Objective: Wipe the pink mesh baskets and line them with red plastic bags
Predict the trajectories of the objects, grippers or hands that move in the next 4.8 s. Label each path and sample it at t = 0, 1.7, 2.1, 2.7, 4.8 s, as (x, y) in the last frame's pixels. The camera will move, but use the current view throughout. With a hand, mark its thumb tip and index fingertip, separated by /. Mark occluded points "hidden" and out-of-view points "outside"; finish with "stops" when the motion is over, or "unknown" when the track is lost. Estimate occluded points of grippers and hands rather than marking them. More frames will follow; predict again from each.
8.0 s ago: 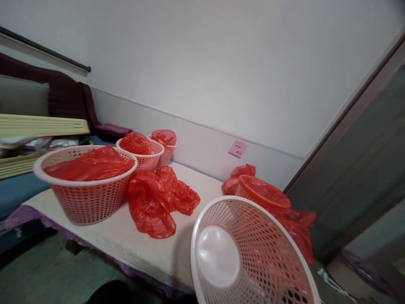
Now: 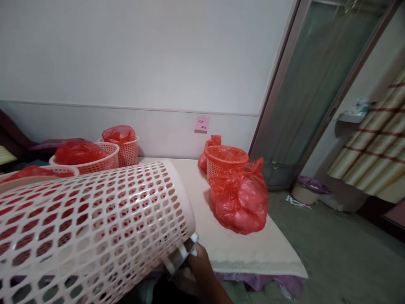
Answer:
brown and white striped cloth: (182, 254) (207, 226) (202, 224) (199, 228) (199, 228)
red plastic bag: hidden (99, 214) (99, 214) (99, 214) (105, 283)
right hand: (185, 250)/(181, 244) (178, 243)/(181, 241) (182, 241)/(183, 244) (185, 245)/(186, 244) (161, 282)/(156, 286)

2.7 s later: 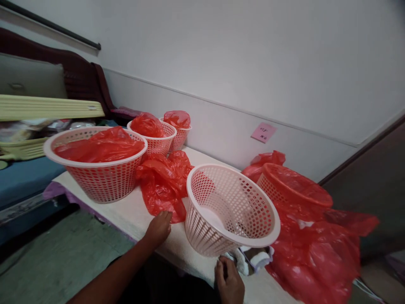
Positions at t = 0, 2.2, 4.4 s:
red plastic bag: (160, 189) (159, 272) hidden
left hand: (172, 223)/(174, 215) (128, 236)/(126, 235) unknown
right hand: (220, 262)/(219, 260) outside/(195, 300) unknown

